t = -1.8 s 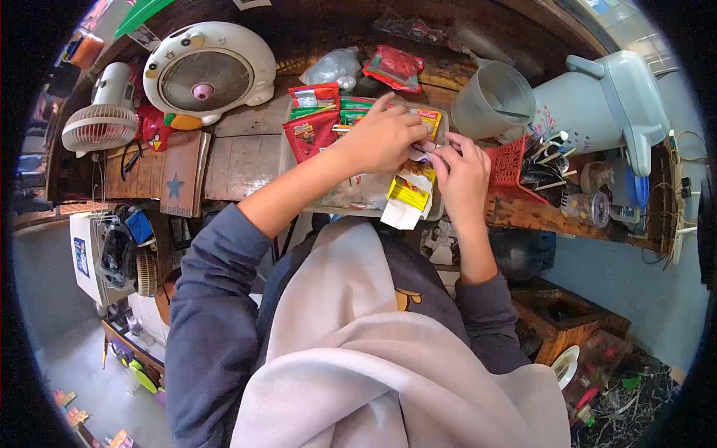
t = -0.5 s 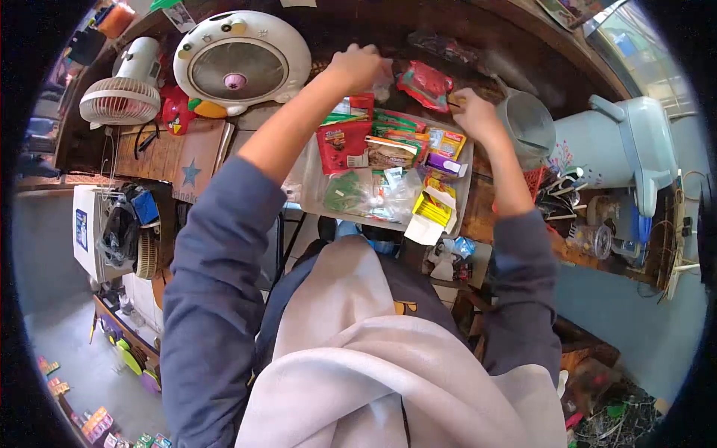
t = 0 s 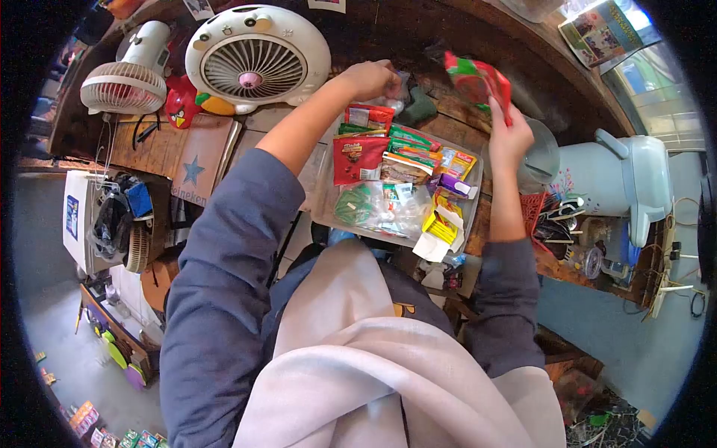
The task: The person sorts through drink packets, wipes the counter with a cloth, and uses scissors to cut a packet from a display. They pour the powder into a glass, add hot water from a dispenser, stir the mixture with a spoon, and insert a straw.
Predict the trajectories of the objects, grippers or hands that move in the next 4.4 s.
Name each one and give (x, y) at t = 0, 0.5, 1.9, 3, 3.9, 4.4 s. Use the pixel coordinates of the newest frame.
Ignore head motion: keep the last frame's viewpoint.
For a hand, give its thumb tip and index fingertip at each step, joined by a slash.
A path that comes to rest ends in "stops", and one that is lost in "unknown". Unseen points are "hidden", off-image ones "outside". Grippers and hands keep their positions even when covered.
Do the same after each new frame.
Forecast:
red and green pouch: (482, 83) (421, 211) (407, 178) (412, 167) stops
knotted clear bag with white contents: (389, 92) (380, 80) (369, 201) (356, 207) stops
clear bag of red sachets: (460, 66) (460, 66) (460, 66) (435, 80) (346, 120) (352, 145)
left hand: (382, 99)/(393, 89) (401, 45)/(396, 43) (356, 176)/(370, 168) (429, 79)/(436, 55) (357, 153)/(352, 109) (343, 161)/(362, 118)
right hand: (491, 102)/(493, 98) (453, 211)/(450, 192) (426, 194)/(423, 151) (438, 58)/(443, 47) (364, 146)/(373, 111) (383, 167)/(372, 132)

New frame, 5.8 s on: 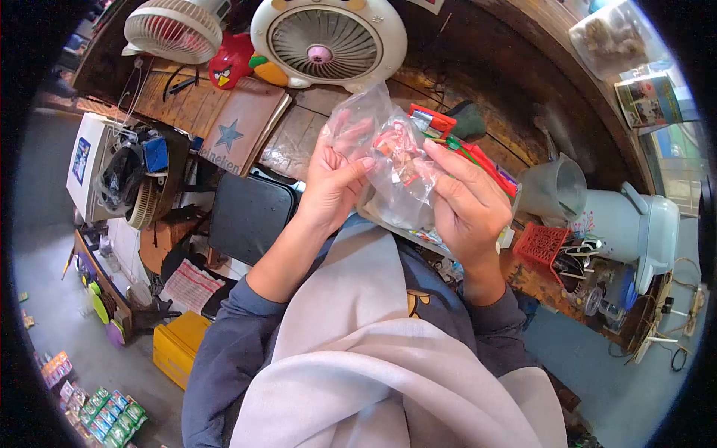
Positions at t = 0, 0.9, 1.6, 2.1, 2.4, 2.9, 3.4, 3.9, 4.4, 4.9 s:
knotted clear bag with white contents: (400, 205) (400, 205) (400, 205) (400, 205) hidden hidden hidden hidden hidden (393, 181)
clear bag of red sachets: (387, 146) (322, 143) (318, 150) (325, 161) (331, 169) (342, 182) (341, 186) (348, 220) (418, 192) (464, 235)
left hand: (373, 161)/(349, 111) (298, 144)/(309, 124) (268, 155)/(283, 144) (321, 172)/(327, 148) (299, 164)/(329, 145) (309, 162)/(344, 143) (350, 178)/(360, 167) (390, 250)/(354, 158) (418, 200)/(426, 172) (441, 229)/(443, 200)
right hand: (437, 182)/(427, 167) (395, 151)/(369, 118) (369, 177)/(368, 141) (375, 186)/(382, 152) (379, 191)/(390, 158) (391, 202)/(405, 184) (382, 218)/(386, 188) (357, 205)/(337, 187) (446, 193)/(465, 174) (474, 259)/(490, 230)

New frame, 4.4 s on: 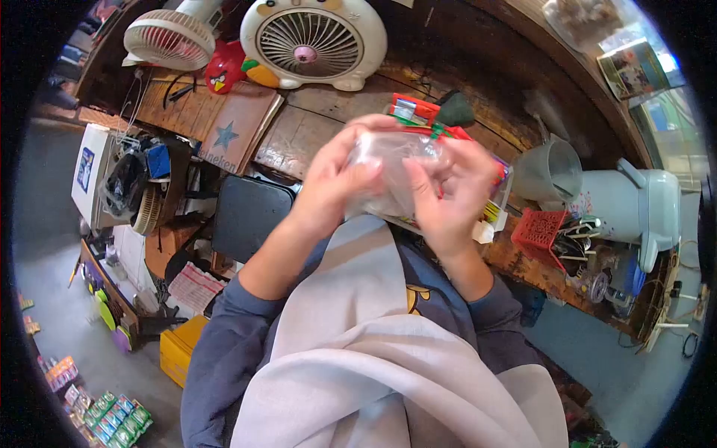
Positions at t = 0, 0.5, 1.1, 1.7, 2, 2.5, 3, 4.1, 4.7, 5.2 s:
knotted clear bag with white contents: hidden (367, 167) (435, 50) stops
clear bag of red sachets: (392, 166) (460, 217) (449, 221) (472, 84) stops
small crumpled clear plastic bag: (536, 103) (536, 103) (536, 103) (535, 106) (501, 103) (483, 184) (458, 214) hidden hidden hidden
clear plastic tray of packets: (431, 174) (431, 174) (431, 174) (431, 174) (431, 174) (431, 174) (440, 182) (467, 68) stops
dark green cloth: (454, 109) (454, 109) (454, 109) (452, 113) (459, 110) (452, 101) (459, 59) (367, 131) (366, 167) (322, 146)
left hand: (388, 169)/(397, 145) (427, 210)/(426, 179) (428, 215)/(433, 208) (469, 105)/(476, 92) (451, 123)/(456, 84) (436, 98)/(449, 75) (433, 63)/(451, 47) (345, 148)/(357, 121) (354, 155)/(352, 133) (307, 130)/(301, 107)
right hand: (418, 163)/(434, 142) (464, 240)/(479, 209) (475, 178)/(477, 171) (521, 96)/(527, 96) (497, 109)/(502, 110) (506, 194)/(513, 192) (432, 245)/(450, 212) (472, 105)/(486, 83) (368, 156)/(381, 138) (336, 138)/(363, 128)

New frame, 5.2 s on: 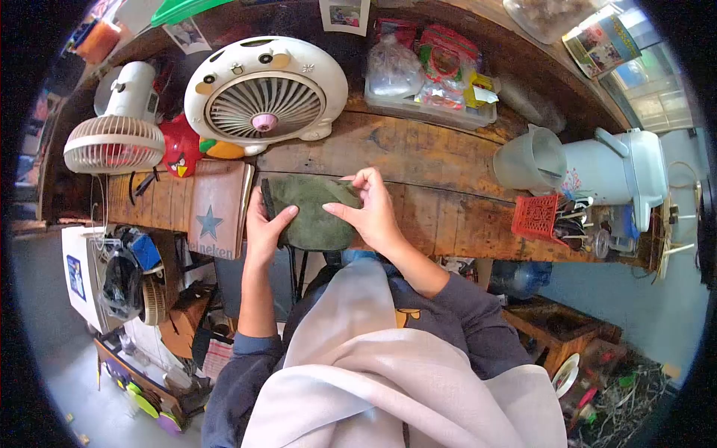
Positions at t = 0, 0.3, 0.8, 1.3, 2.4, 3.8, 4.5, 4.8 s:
dark green cloth: (314, 212) (318, 190) (313, 192) stops
translucent measuring jug: (530, 161) (530, 161) (530, 161) (507, 155) (497, 156) stops
red utensil basket: (549, 218) (549, 218) (552, 221) (546, 228) (531, 175) stops
clear plastic cup: (595, 243) (595, 243) (595, 243) (595, 243) (599, 248) (605, 266) hidden hidden
left hand: (296, 206)/(280, 180) (318, 200)/(307, 172) (545, 197)/(551, 178) (501, 157)/(507, 153) (486, 207)/(472, 159) (478, 339)/(487, 324) (419, 303)/(400, 286) (243, 326)/(226, 324)
right hand: (328, 206)/(352, 187) (356, 210)/(369, 183) (536, 226)/(564, 243) (529, 237)/(558, 248) (581, 232)/(592, 254) (465, 396)/(460, 396) (474, 353)/(486, 340) (379, 332)/(380, 318)

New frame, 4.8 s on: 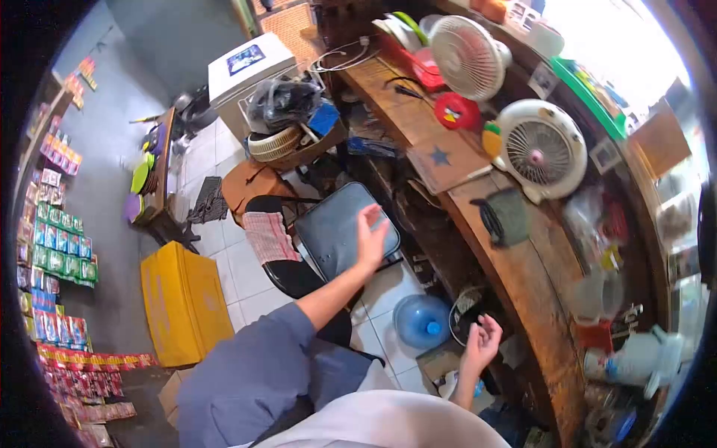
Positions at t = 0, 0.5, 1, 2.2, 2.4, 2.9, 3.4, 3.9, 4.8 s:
black scissors: hidden hidden (299, 30) (225, 305) (209, 337) (136, 356) (115, 350) (114, 365) (83, 406)
left hand: (389, 221)/(377, 206) (342, 64)/(336, 65) (315, 35)/(304, 41) (232, 315)/(236, 314) (231, 347)/(219, 341) (109, 373)/(111, 376) unknown
right hand: (474, 326)/(485, 316) (349, 140)/(348, 139) (357, 162)/(356, 160) (247, 316)/(239, 298) (223, 348)/(213, 335) (140, 363)/(139, 360) (117, 354)/(119, 353) (117, 372)/(118, 371) (85, 415)/(87, 410)

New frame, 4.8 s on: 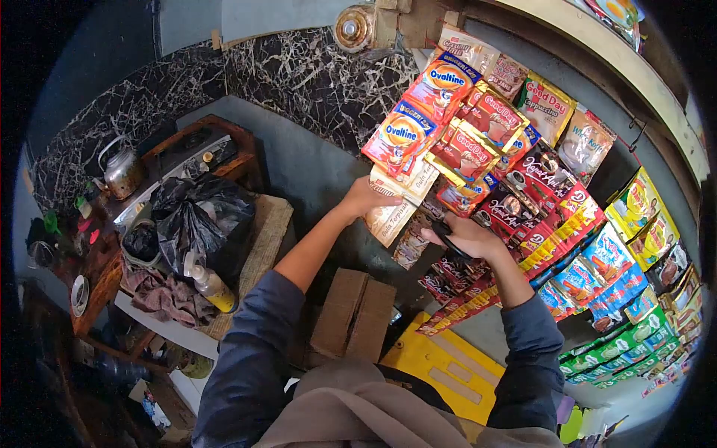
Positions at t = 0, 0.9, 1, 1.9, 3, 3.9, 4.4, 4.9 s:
black scissors: (445, 233) (429, 218) (421, 214) (406, 290) outside hidden hidden hidden
beige drink sachet: (388, 217) (385, 212) (388, 216) (365, 313) hidden hidden hidden hidden
left hand: (401, 201)/(397, 186) (389, 194)/(393, 189) (391, 197)/(395, 191) (359, 308)/(356, 306) unknown
right hand: (424, 235)/(441, 221) (413, 224)/(436, 225) (406, 220)/(428, 220) (394, 297)/(412, 300) outside unknown

